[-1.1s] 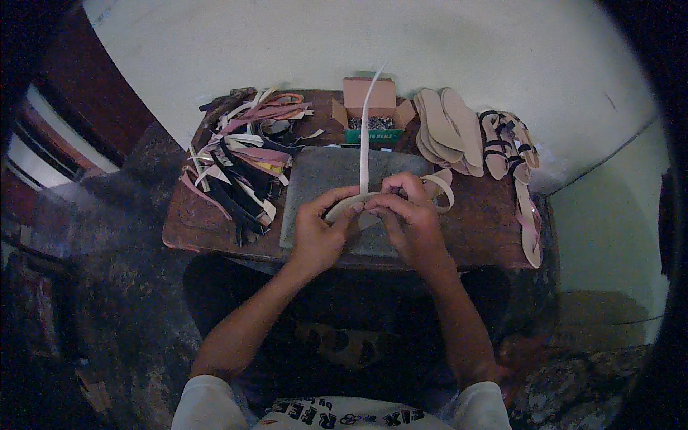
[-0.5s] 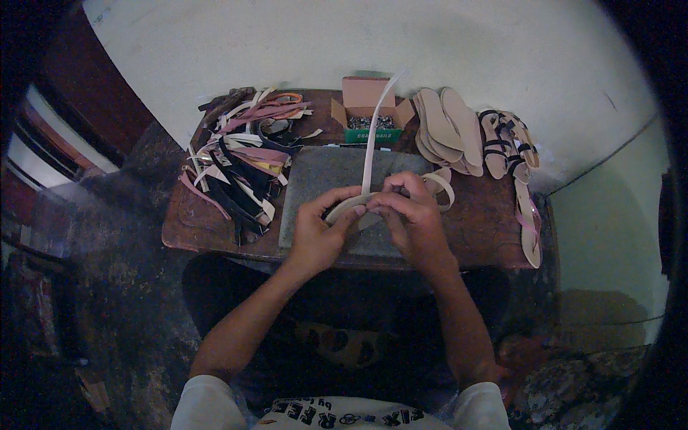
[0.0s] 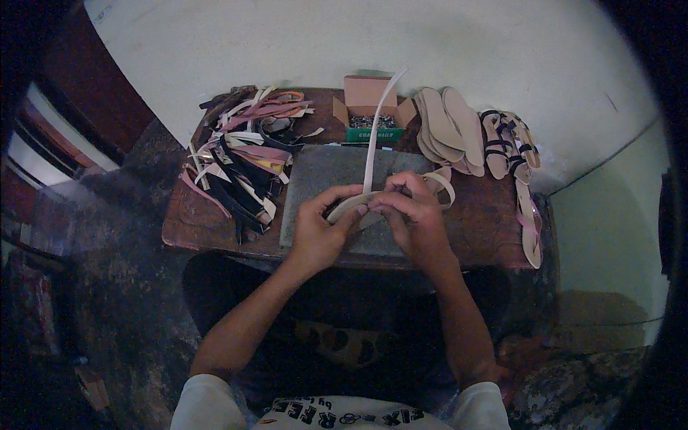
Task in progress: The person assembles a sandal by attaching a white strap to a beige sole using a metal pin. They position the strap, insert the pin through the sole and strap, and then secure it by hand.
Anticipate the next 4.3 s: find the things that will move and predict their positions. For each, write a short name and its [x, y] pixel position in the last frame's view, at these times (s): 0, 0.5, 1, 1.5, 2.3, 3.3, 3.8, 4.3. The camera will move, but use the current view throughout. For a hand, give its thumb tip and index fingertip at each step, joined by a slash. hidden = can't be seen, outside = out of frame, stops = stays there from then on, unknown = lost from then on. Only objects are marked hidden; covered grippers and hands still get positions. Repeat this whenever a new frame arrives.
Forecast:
white sandal strap: [374, 130] [388, 134] [376, 134] [395, 158] [402, 199] [403, 157] [402, 179] [403, 180]
left hand: [363, 210]/[362, 191] [363, 209]/[364, 194] [366, 212]/[364, 196] [364, 212]/[363, 198] [366, 220]/[364, 206] stops
right hand: [380, 209]/[376, 201] [380, 210]/[379, 202] [378, 212]/[379, 187] [380, 216]/[380, 191] [382, 216]/[382, 199] [384, 214]/[381, 193] [379, 215]/[379, 198] [376, 214]/[376, 200]

